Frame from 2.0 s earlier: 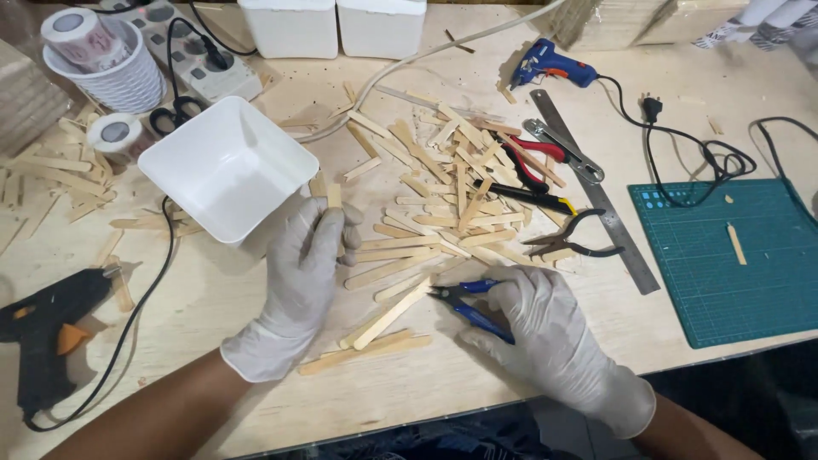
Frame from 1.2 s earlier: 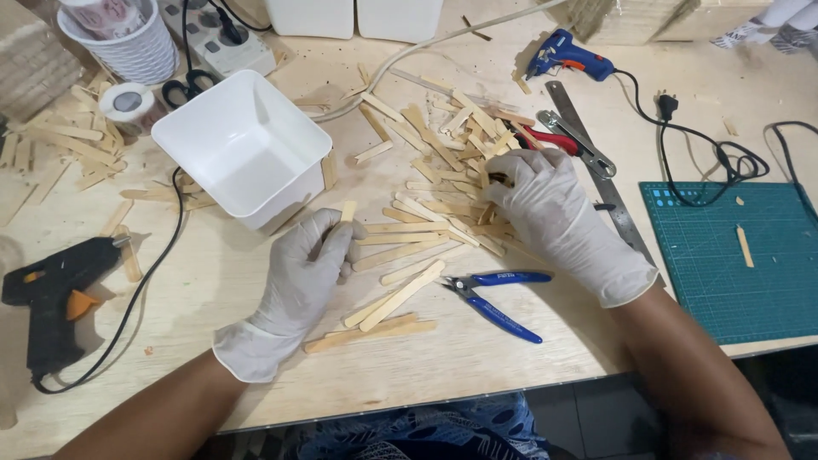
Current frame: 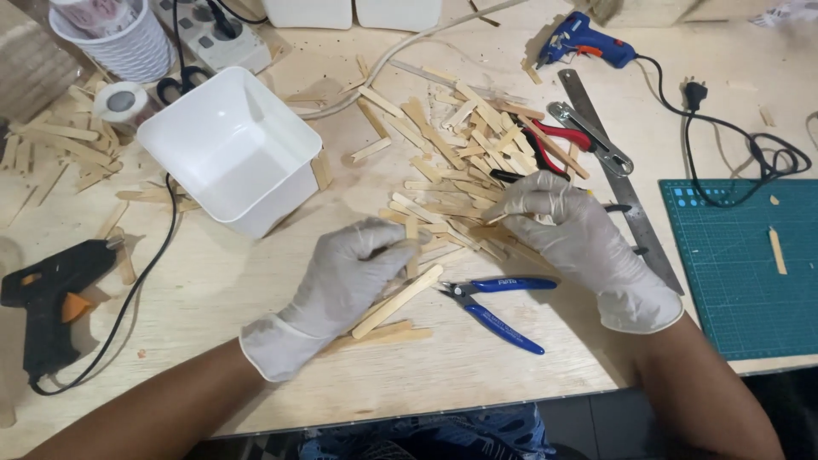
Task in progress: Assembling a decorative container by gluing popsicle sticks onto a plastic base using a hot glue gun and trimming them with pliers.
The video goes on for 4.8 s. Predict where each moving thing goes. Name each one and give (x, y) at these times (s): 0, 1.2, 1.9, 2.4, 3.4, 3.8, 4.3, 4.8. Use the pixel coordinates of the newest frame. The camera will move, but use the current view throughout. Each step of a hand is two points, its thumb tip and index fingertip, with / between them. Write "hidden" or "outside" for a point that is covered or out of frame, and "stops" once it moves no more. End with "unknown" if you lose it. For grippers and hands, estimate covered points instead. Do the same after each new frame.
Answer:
black hot glue gun: (54, 291) (54, 291) (54, 291) (54, 291) (63, 283) (43, 255) (166, 220) (156, 222)
darker pointed popsicle stick: (496, 218) (548, 142) (534, 181) (446, 351) outside outside (25, 304) outside
left hand: (414, 251)/(419, 245) (282, 227)/(252, 171) (170, 233)/(183, 183) outside/(447, 398) outside (7, 446)/outside (68, 346)/(58, 320) outside
right hand: (503, 221)/(497, 210) (539, 188)/(537, 173) (555, 194)/(554, 195) (457, 383)/(470, 371) (74, 345)/(99, 288) (85, 312)/(88, 262) (188, 266)/(198, 274) (168, 256)/(163, 255)

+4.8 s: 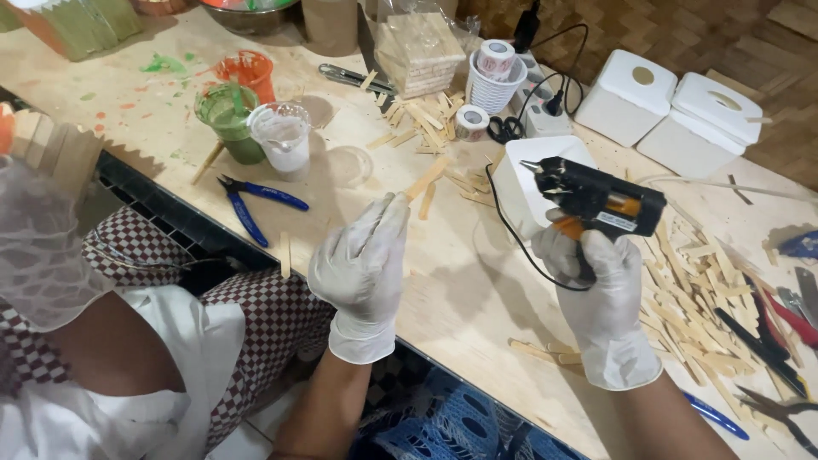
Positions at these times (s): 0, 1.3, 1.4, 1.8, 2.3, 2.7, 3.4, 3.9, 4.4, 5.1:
black hot glue gun: (594, 204) (527, 223) (526, 223) (524, 221) (523, 219) (508, 232) (429, 256) (443, 252) stops
darker pointed popsicle stick: (426, 179) (456, 200) (457, 200) (455, 201) (454, 203) (449, 203) (379, 192) (504, 242) (700, 285) outside
left hand: (400, 198)/(404, 199) (455, 227)/(438, 212) (456, 226)/(440, 211) (458, 227)/(441, 211) (456, 226)/(439, 211) (452, 225)/(436, 211) (383, 232)/(373, 217) (492, 282)/(490, 277) (660, 317)/(651, 319) (611, 244)/(596, 200)
right hand: (584, 226)/(552, 222) (512, 249)/(519, 270) (512, 248)/(518, 269) (507, 246)/(516, 264) (504, 244)/(513, 257) (495, 247)/(505, 247) (438, 287)/(452, 260) (532, 283)/(513, 257) (673, 312)/(667, 307) outside

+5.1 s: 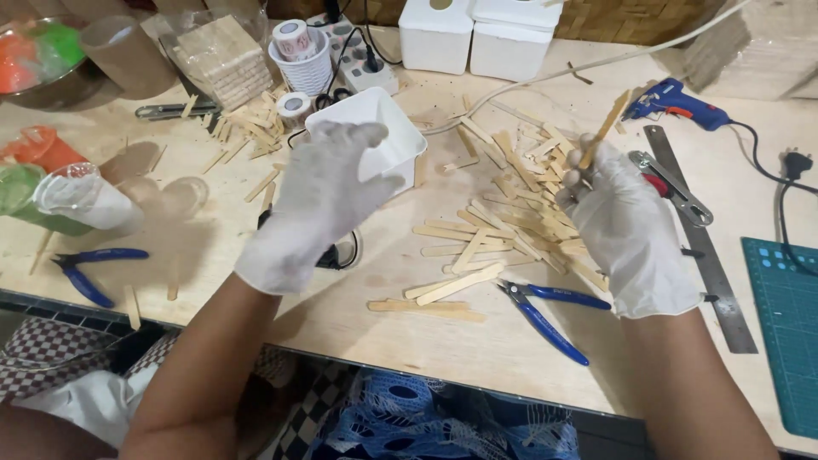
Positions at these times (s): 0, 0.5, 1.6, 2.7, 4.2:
white plastic container partly covered with sticks: (377, 138) (393, 137) (428, 174) (435, 178) (444, 187)
darker pointed popsicle stick: (603, 132) (544, 146) (451, 202) (444, 194) (454, 216)
left hand: (402, 178)/(383, 141) (421, 156)/(420, 144) (458, 208)/(452, 173) (437, 198)/(447, 180) (452, 210)/(455, 214)
right hand: (592, 140)/(587, 142) (542, 171)/(543, 160) (475, 207)/(477, 195) (474, 202)/(473, 191) (475, 214)/(509, 181)

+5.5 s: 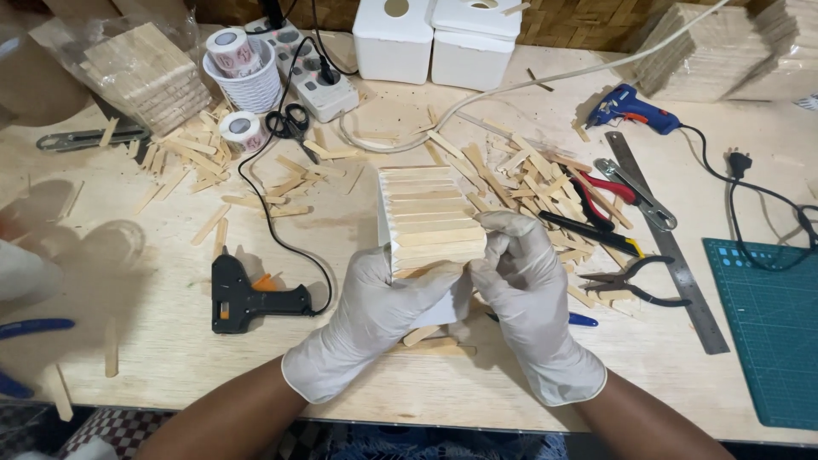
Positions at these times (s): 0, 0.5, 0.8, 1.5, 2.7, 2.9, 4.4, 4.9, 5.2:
white plastic container partly covered with sticks: (428, 236) (389, 212) (367, 205) (379, 221) (389, 220) (391, 220) (390, 226) stops
blue-handled cutting pliers: (562, 319) (562, 319) (562, 319) (517, 340) (453, 258) (458, 256) (457, 273) (458, 278) (461, 279)
darker pointed popsicle stick: (431, 268) (406, 236) (387, 230) (388, 236) (398, 247) (400, 245) (398, 260) stops
left hand: (468, 263)/(455, 250) (427, 230)/(411, 207) (403, 228)/(389, 202) (397, 236)/(393, 209) (423, 252)/(406, 213) (419, 247)/(409, 213) (432, 259)/(420, 233) (432, 264)/(421, 235) (434, 260)/(417, 227)
right hand: (471, 260)/(484, 216) (589, 201)/(567, 175) (537, 252)/(533, 217) (515, 369)/(521, 309) (480, 284)/(460, 246) (481, 279)/(466, 248) (472, 296)/(452, 265) (468, 299)/(453, 288) (470, 295)/(461, 290)

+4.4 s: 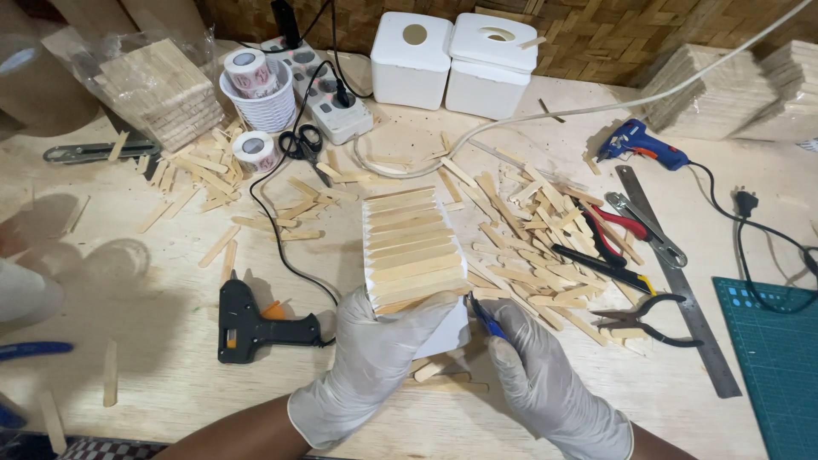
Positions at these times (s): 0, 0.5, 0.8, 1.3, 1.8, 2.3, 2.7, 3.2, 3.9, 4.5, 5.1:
darker pointed popsicle stick: (422, 300) (423, 303) (421, 302) (420, 304) (426, 311) (428, 322) (426, 321) (417, 309) stops
left hand: (457, 301)/(445, 272) (457, 307)/(445, 275) (459, 302)/(442, 266) (456, 302)/(437, 264) (465, 311)/(445, 267) (450, 316)/(437, 278) (456, 321)/(438, 275) (450, 307)/(435, 272) (456, 307)/(428, 263) (390, 281)/(422, 252) (388, 285)/(428, 257)
right hand: (496, 340)/(473, 303) (492, 342)/(473, 327) (491, 335)/(478, 327) (490, 330)/(488, 330) (493, 329)/(472, 324) (491, 332)/(484, 322) (487, 332)/(484, 311) (484, 341)/(480, 285) (489, 337)/(488, 323) (496, 342)/(488, 326) (493, 339)/(483, 306)

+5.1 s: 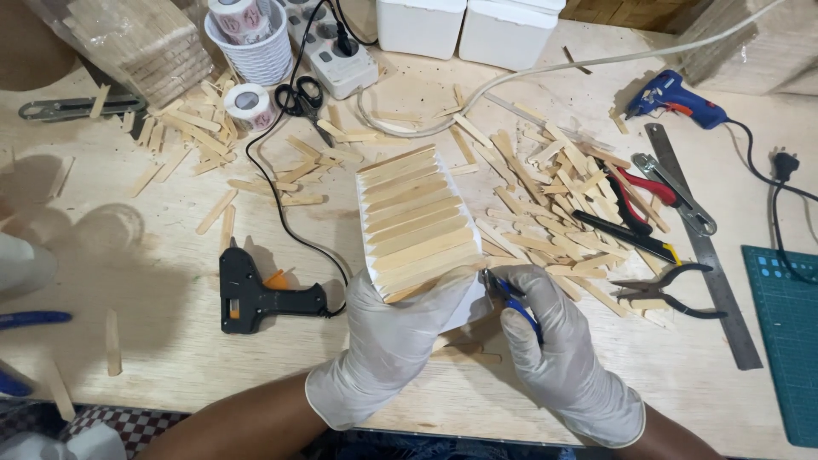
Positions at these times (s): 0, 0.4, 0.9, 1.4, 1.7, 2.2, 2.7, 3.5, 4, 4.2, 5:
white plastic container partly covered with sticks: (419, 233) (422, 235) (422, 235) (421, 234) (423, 237) (432, 246) (423, 233) (426, 236) stops
darker pointed popsicle stick: (433, 282) (436, 285) (436, 284) (434, 285) (436, 287) (441, 295) (436, 284) (440, 289) (442, 289) (442, 290) (449, 305)
left hand: (398, 253)/(441, 223) (475, 283)/(450, 236) (461, 276)/(443, 231) (399, 253)/(439, 222) (403, 255)/(441, 222) (483, 298)/(459, 251) (474, 283)/(450, 240) (480, 289)/(458, 244) (483, 288)/(463, 249) (444, 274)/(453, 239) (493, 300)/(474, 264)
right hand: (512, 312)/(500, 275) (511, 310)/(503, 282) (508, 310)/(494, 282) (508, 312)/(495, 273) (510, 311)/(509, 282) (511, 311)/(513, 289) (500, 314)/(521, 299) (511, 320)/(500, 278) (512, 311)/(505, 283) stops

